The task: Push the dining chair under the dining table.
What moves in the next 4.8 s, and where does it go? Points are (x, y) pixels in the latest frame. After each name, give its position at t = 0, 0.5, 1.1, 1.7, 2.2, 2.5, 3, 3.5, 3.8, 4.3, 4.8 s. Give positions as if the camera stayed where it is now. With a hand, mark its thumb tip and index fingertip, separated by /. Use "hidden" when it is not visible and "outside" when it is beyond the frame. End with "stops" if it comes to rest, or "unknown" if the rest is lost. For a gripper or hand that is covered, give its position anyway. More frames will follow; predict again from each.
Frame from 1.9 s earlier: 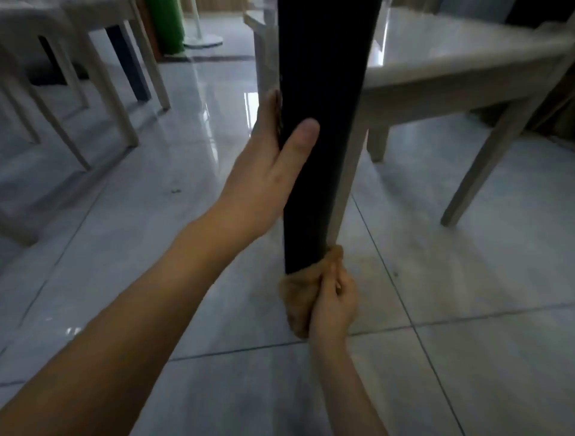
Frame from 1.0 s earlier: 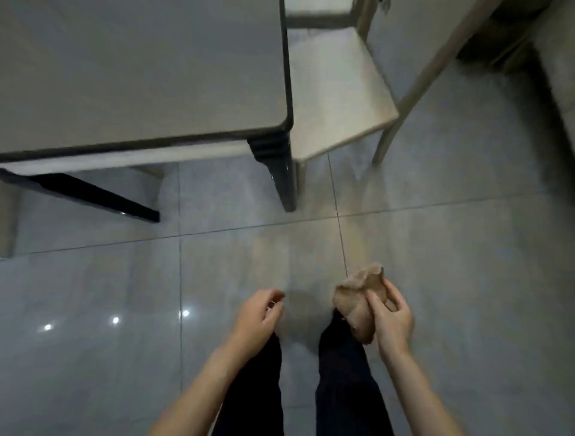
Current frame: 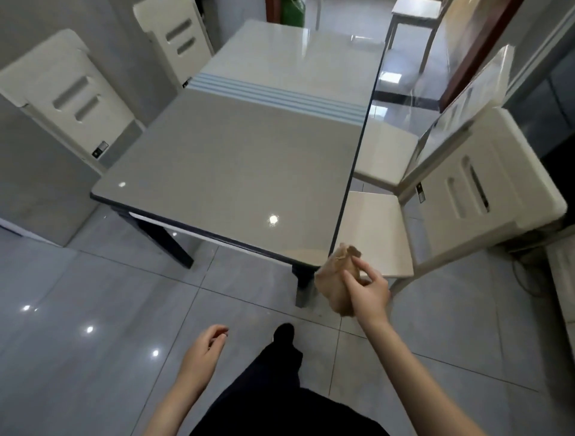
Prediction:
brown rag: (337, 279) (302, 232) stops
cream dining chair: (413, 225) (413, 225) (413, 225) (413, 225) (413, 225) (413, 225) (413, 225) (385, 218) (382, 223) (382, 227) (363, 228)
left hand: (225, 335)/(233, 332) (216, 278)/(223, 275) (332, 284)/(336, 289) (405, 313)/(409, 320) (568, 273)/(574, 279) outside outside (553, 166)/(537, 178) (530, 169)/(527, 188) (516, 183)/(520, 202) (462, 186)/(457, 207)
right hand: (344, 273)/(350, 259) (306, 220)/(311, 216) (463, 389)/(452, 384) outside outside outside outside (568, 117)/(550, 110) (512, 124)/(501, 130) (500, 128)/(482, 139) (452, 136)/(458, 141)

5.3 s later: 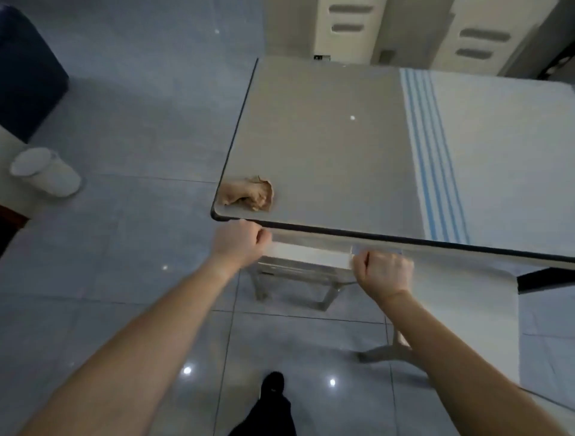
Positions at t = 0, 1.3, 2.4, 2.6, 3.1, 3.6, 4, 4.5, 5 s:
cream dining chair: (304, 265) (283, 257) stops
cream dining chair: (467, 337) (467, 337) (457, 339) (460, 329) (471, 303) (488, 288) (488, 276) (505, 280) (512, 277)
left hand: (265, 230)/(253, 243) outside (574, 372)/(549, 382) outside/(548, 353) outside/(559, 309) outside outside outside outside
right hand: (364, 250)/(370, 271) outside outside outside outside outside outside outside outside

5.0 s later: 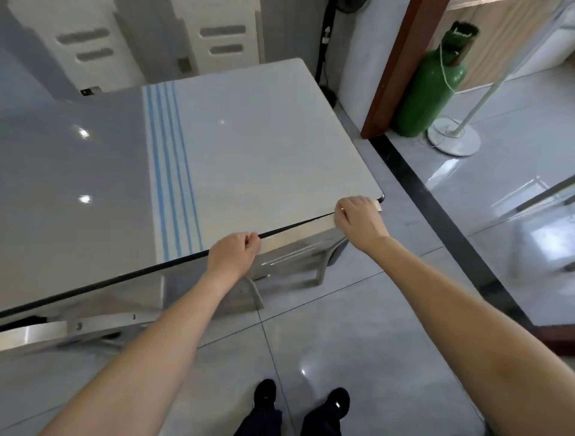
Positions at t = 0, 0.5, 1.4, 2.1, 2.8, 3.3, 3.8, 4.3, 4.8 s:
cream dining chair: (296, 247) (279, 174) stops
cream dining chair: (223, 40) (223, 40) (223, 40) (223, 40) (223, 40) (223, 40) (223, 40) (223, 40) (242, 42)
left hand: (252, 233)/(247, 254) (312, 326)/(321, 332) (385, 273)/(390, 276) (441, 195)/(448, 197) (390, 117)/(394, 116) (358, 76)/(361, 78) (323, 52)/(326, 55) outside outside
right hand: (340, 207)/(342, 215) (453, 389)/(440, 387) (545, 304)/(535, 303) (550, 177)/(547, 181) (469, 100)/(466, 103) (419, 59)/(417, 62) (360, 26)/(359, 28) outside outside

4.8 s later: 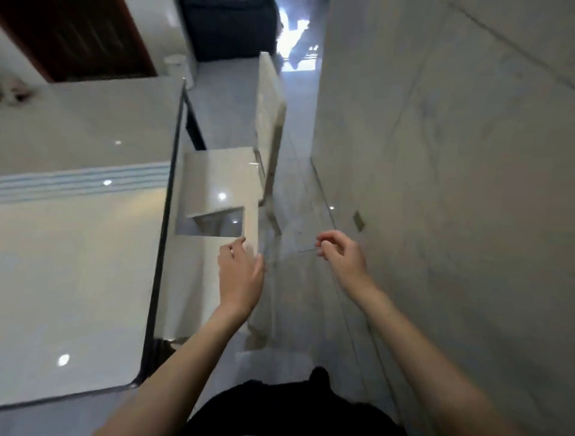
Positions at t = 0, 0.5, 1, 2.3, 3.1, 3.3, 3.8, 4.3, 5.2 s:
cream dining chair: (225, 274) (229, 260) (227, 261) (196, 252) (184, 248) (185, 249) stops
cream dining chair: (247, 175) (247, 175) (247, 175) (247, 175) (247, 175) (247, 175) (247, 175) (247, 175) (247, 132)
left hand: (259, 254)/(244, 241) (248, 249)/(243, 254) (233, 253)/(241, 261) (167, 255)/(182, 262) (149, 257)/(163, 261) (152, 258)/(167, 260) (218, 217)/(220, 216) (250, 226)/(257, 229) (266, 84)/(268, 92)
right hand: (321, 244)/(316, 243) (240, 212)/(248, 217) (236, 206)/(249, 206) (173, 183)/(186, 185) (159, 183)/(175, 185) (159, 181)/(175, 185) (284, 186)/(281, 186) (330, 163)/(327, 164) (267, 63)/(265, 69)

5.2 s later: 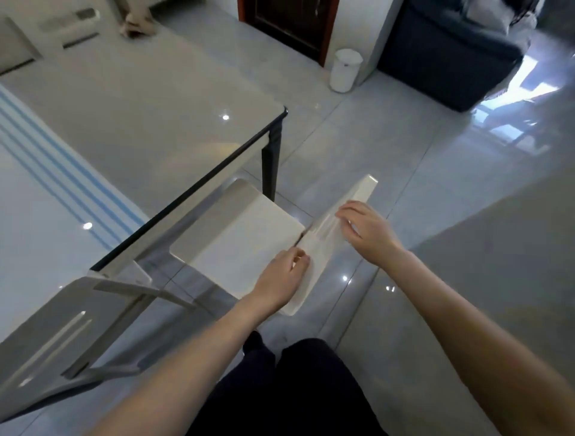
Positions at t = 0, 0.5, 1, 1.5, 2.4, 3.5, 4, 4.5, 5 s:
cream dining chair: (279, 243) (274, 249) (274, 247) (262, 234) (236, 218) (224, 222) (223, 211) (217, 213) (216, 212)
left hand: (305, 255)/(306, 260) (295, 256)/(295, 268) (290, 259)/(290, 281) (263, 238)/(267, 260) (211, 203)/(216, 221) (183, 206)/(183, 218) (182, 188)/(181, 200) (168, 186)/(167, 199) (167, 186)/(171, 204)
right hand: (344, 219)/(339, 218) (340, 197)/(351, 205) (337, 194)/(347, 201) (314, 174)/(327, 182) (268, 145)/(282, 156) (250, 150)/(264, 163) (245, 133)/(260, 147) (233, 133)/(247, 144) (229, 134)/(243, 147)

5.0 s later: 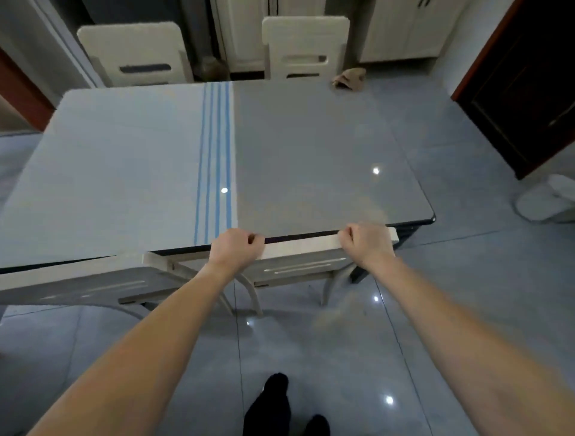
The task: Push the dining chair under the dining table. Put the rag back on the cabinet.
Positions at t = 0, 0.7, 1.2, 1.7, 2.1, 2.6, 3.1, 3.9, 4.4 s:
cream dining chair: (298, 263) (271, 264) stops
left hand: (257, 237)/(247, 256) (361, 284)/(372, 294) (387, 329)/(393, 338) (463, 251)/(469, 257) (504, 196)/(512, 201) (506, 200)/(514, 201) (463, 127)/(466, 129) (442, 102)/(442, 98) (383, 90)/(373, 99)
right hand: (345, 227)/(353, 243) (473, 407)/(461, 414) outside outside outside outside (532, 115)/(528, 119) (432, 51)/(432, 52) (365, 59)/(357, 64)

